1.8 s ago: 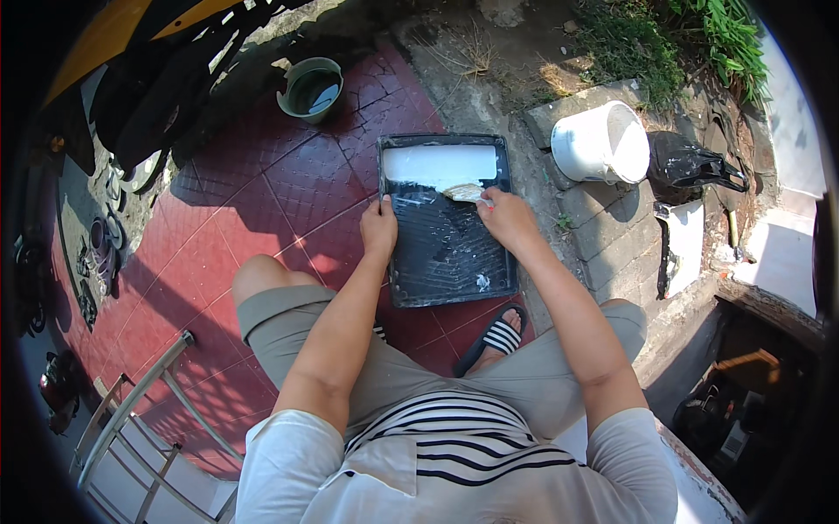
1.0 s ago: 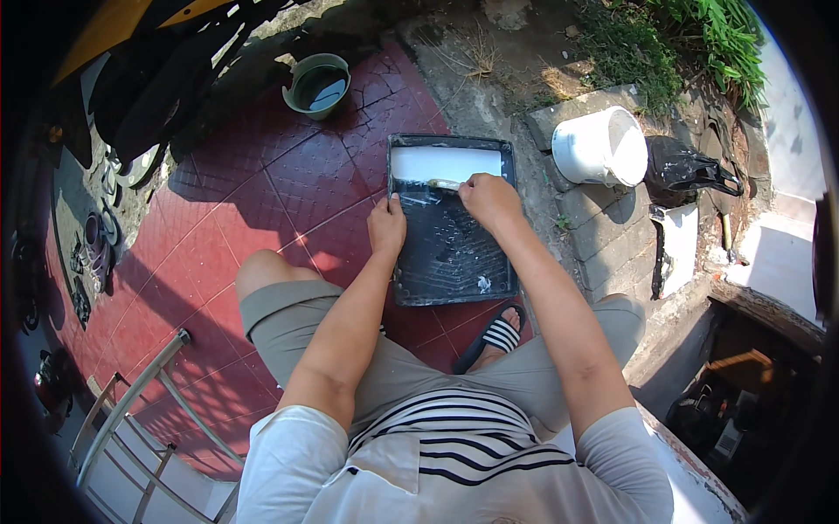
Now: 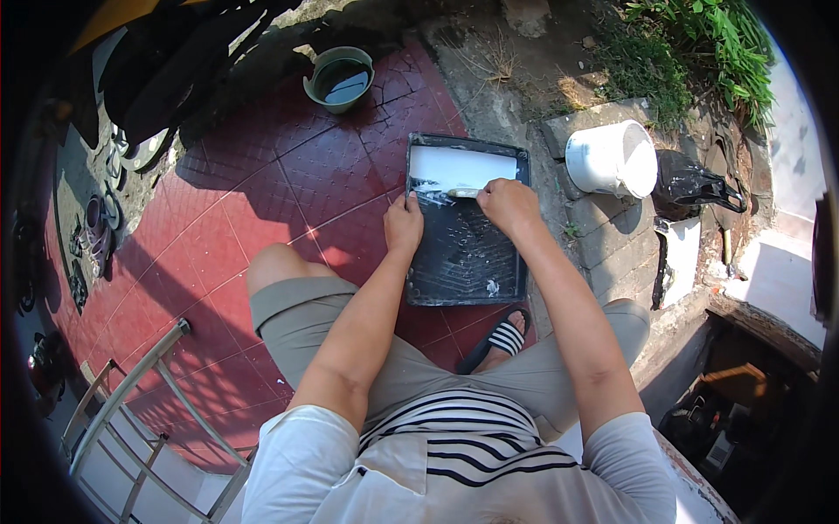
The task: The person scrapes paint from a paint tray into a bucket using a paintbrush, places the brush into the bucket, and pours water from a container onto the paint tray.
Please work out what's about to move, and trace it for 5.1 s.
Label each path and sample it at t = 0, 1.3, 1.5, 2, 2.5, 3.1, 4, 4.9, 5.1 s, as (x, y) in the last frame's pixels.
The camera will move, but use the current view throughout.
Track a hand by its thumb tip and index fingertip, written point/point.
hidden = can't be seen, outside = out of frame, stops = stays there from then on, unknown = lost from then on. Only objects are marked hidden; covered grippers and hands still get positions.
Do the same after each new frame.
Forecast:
wide paintbrush with pale handle: (464, 193) (500, 196) (509, 192) (500, 208) (489, 216) (483, 226) stops
left hand: (411, 194)/(409, 195) (409, 192)/(407, 198) (410, 192)/(408, 196) (412, 199)/(404, 199) (407, 197)/(392, 196) (406, 361)/(397, 327) (383, 419)/(372, 400) (297, 196)/(299, 184) (314, 172)/(315, 165)
right hand: (481, 191)/(492, 196) (520, 197)/(523, 203) (528, 193)/(529, 199) (510, 216)/(517, 215) (486, 244)/(502, 239) (478, 249)/(497, 259) (525, 190)/(535, 191) (571, 259)/(572, 260) (574, 272)/(575, 272)

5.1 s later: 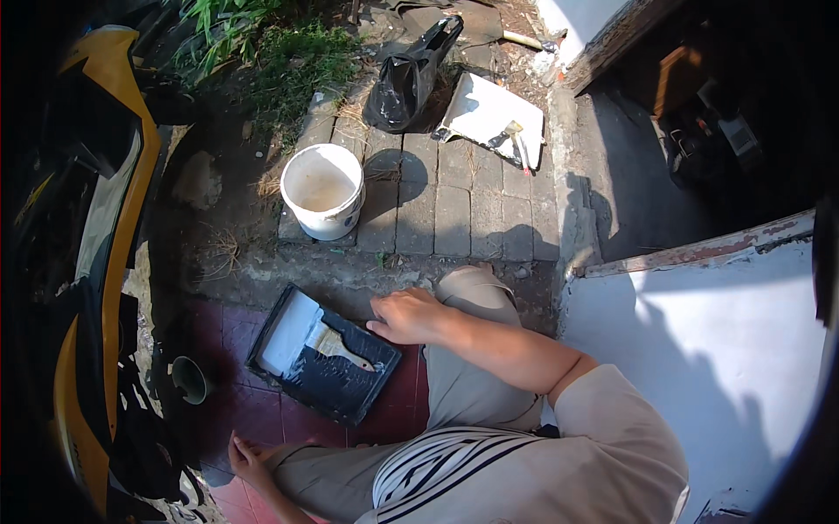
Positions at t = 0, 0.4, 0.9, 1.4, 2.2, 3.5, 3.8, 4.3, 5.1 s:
left hand: (236, 438)/(236, 430) (235, 418)/(236, 410) (229, 420)/(230, 414) (232, 427)/(234, 422) (236, 405)/(247, 417) (233, 388)/(244, 393) (172, 368)/(178, 368) (246, 272)/(244, 279) (287, 344)/(292, 349)
right hand: (372, 326)/(384, 313) (384, 364)/(398, 349) (384, 359)/(396, 345) (450, 224)/(455, 224) (445, 316)/(444, 310) (512, 258)/(507, 270) (541, 285)/(544, 291) (479, 101)/(482, 100) (359, 33)/(362, 31)

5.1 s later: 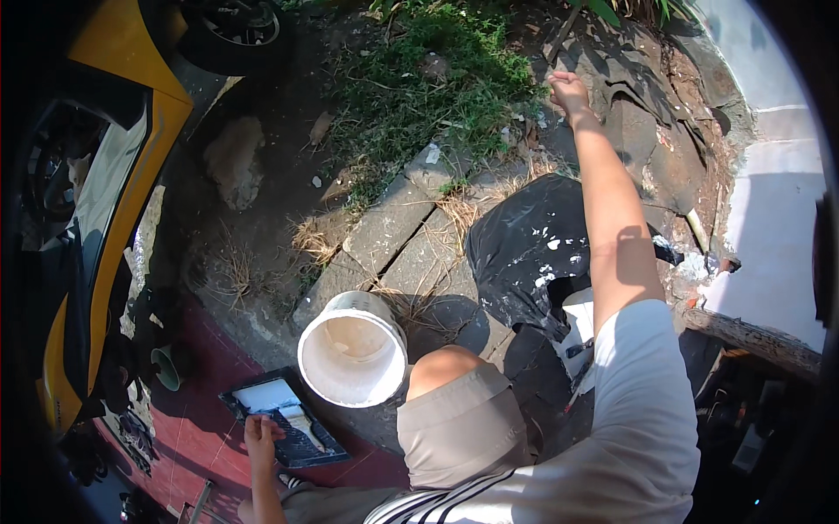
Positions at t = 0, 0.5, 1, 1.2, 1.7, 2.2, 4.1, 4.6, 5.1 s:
long flat wooden stick: (562, 35) (562, 35) (573, 23) (573, 35) (665, 72) (584, 178) (559, 506) (552, 512) (539, 517)
left hand: (263, 418)/(266, 421) (273, 472)/(276, 475) (277, 483)/(279, 484) (268, 474)/(270, 475) (234, 417)/(238, 422) (214, 394)/(219, 397) (222, 386)/(223, 382) (257, 410)/(260, 405) (267, 419)/(272, 414)
right hand: (544, 76)/(549, 75) (536, 52)/(548, 52) (567, 43)/(571, 47) (571, 55)/(574, 58) (685, 91)/(675, 98) unknown

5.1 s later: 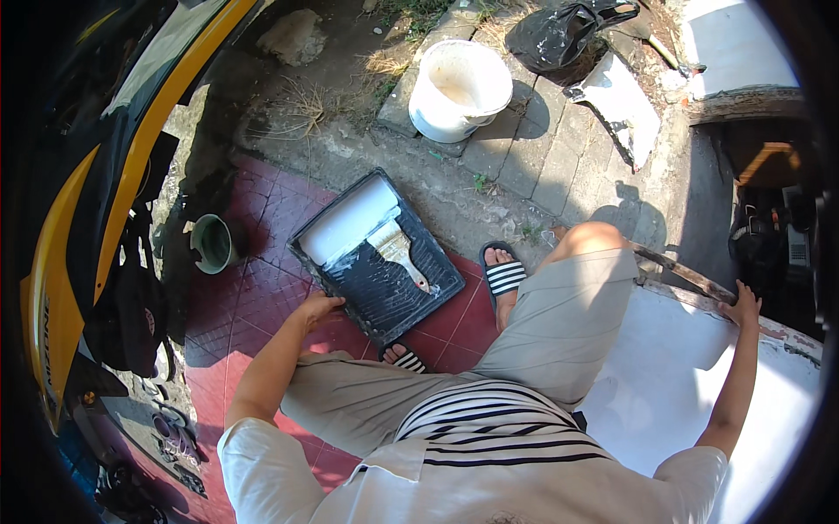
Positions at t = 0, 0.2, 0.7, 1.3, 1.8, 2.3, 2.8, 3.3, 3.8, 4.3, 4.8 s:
black paint tray: (376, 257) (377, 258) (358, 260) (353, 257) (346, 265) (329, 280) (288, 302) (281, 301) (325, 292) (337, 299) (308, 257)
white plastic bucket: (460, 90) (460, 90) (461, 88) (462, 107) (456, 120) (443, 152) (416, 179) (423, 217) stops
left hand: (343, 299)/(346, 296) (339, 300)/(342, 296) (303, 283)/(306, 286) (282, 276)/(287, 285) (273, 279)/(277, 290) (250, 286)/(254, 294) (203, 295)/(207, 308) (182, 274)/(186, 288) (234, 222)/(231, 234) (267, 205)/(259, 217) (205, 172)/(201, 148)
right hand: (722, 313)/(741, 279) (713, 285)/(730, 260) (505, 98)/(510, 102) (504, 119)/(504, 105) (501, 128)/(497, 114) (488, 143)/(480, 129) (459, 171)/(454, 153) (429, 121)/(424, 107) (250, 192)/(257, 164) (267, 195)/(293, 183) (274, 149)/(294, 144)

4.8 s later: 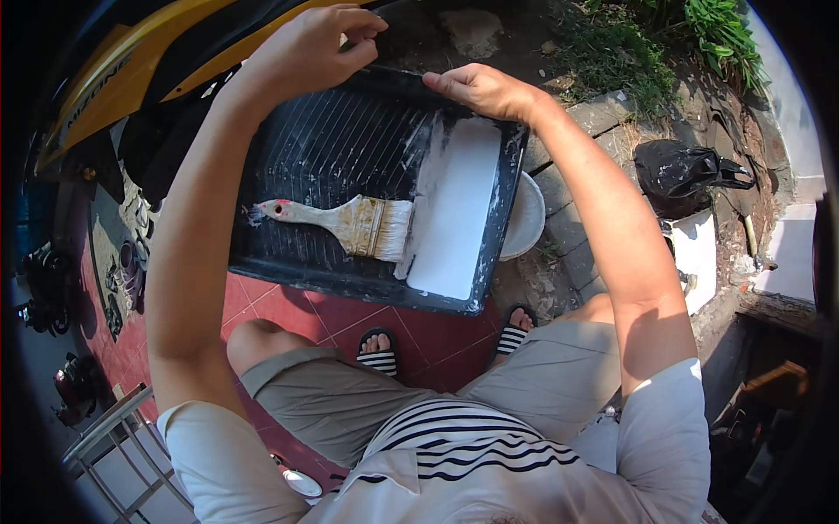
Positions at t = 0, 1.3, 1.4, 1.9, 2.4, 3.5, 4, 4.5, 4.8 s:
black paint tray: (378, 190) (475, 114) (473, 117) (445, 116) (451, 108) stops
wide paintbrush with pale handle: (346, 223) (346, 223) (346, 223) (346, 223) (461, 131) (522, 177) (539, 166) (553, 155) (556, 149)
left hand: (362, 48)/(370, 33) (354, 102)/(393, 99) (357, 104)/(397, 100) (329, 106)/(369, 91) (339, 107)/(384, 98) stops
right hand: (422, 83)/(433, 98) (557, 57)/(558, 64) (550, 60)/(557, 67) (460, 134)/(476, 72) (467, 148)/(474, 126) (545, 198)/(560, 192) (556, 189)/(570, 181) (570, 175)/(582, 167) (569, 172)/(581, 163)

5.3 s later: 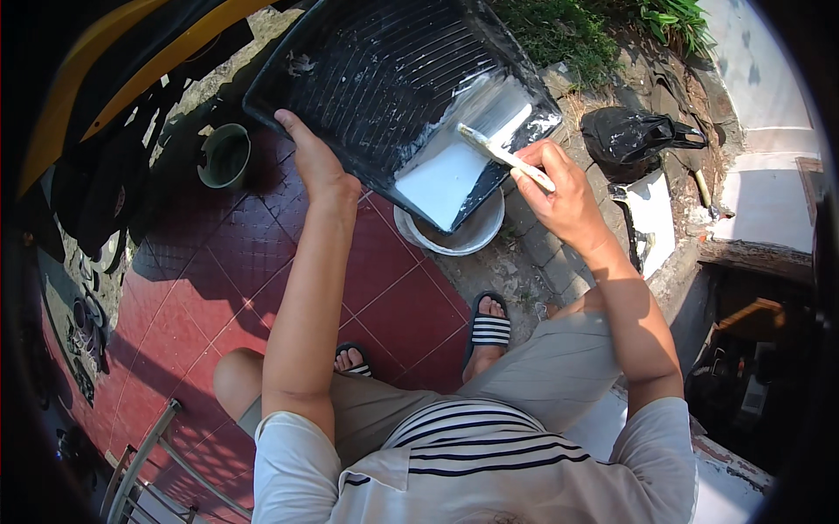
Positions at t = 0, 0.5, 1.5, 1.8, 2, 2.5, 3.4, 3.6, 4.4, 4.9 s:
black paint tray: (401, 100) (401, 101) (400, 98) (403, 99) (401, 97) (402, 98) (424, 93) stops
wide paintbrush with pale handle: (502, 155) (482, 166) (501, 150) (555, 118) (513, 149) (529, 132) (515, 145) (505, 152) (509, 142) (495, 148)
left hand: (276, 109)/(320, 94) (279, 107)/(323, 95) (277, 107)/(315, 87) (277, 105)/(313, 86) (275, 106)/(312, 85) (279, 106)/(314, 85) (289, 100)/(329, 76) stops
right hand: (524, 171)/(533, 160) (513, 185)/(518, 170) (532, 167)/(541, 157) (569, 143)/(579, 134) (540, 165)/(550, 154) (546, 147)/(556, 138) (535, 158)/(541, 147) (525, 164)/(531, 152) (540, 152)/(537, 136) (538, 160)/(534, 145)

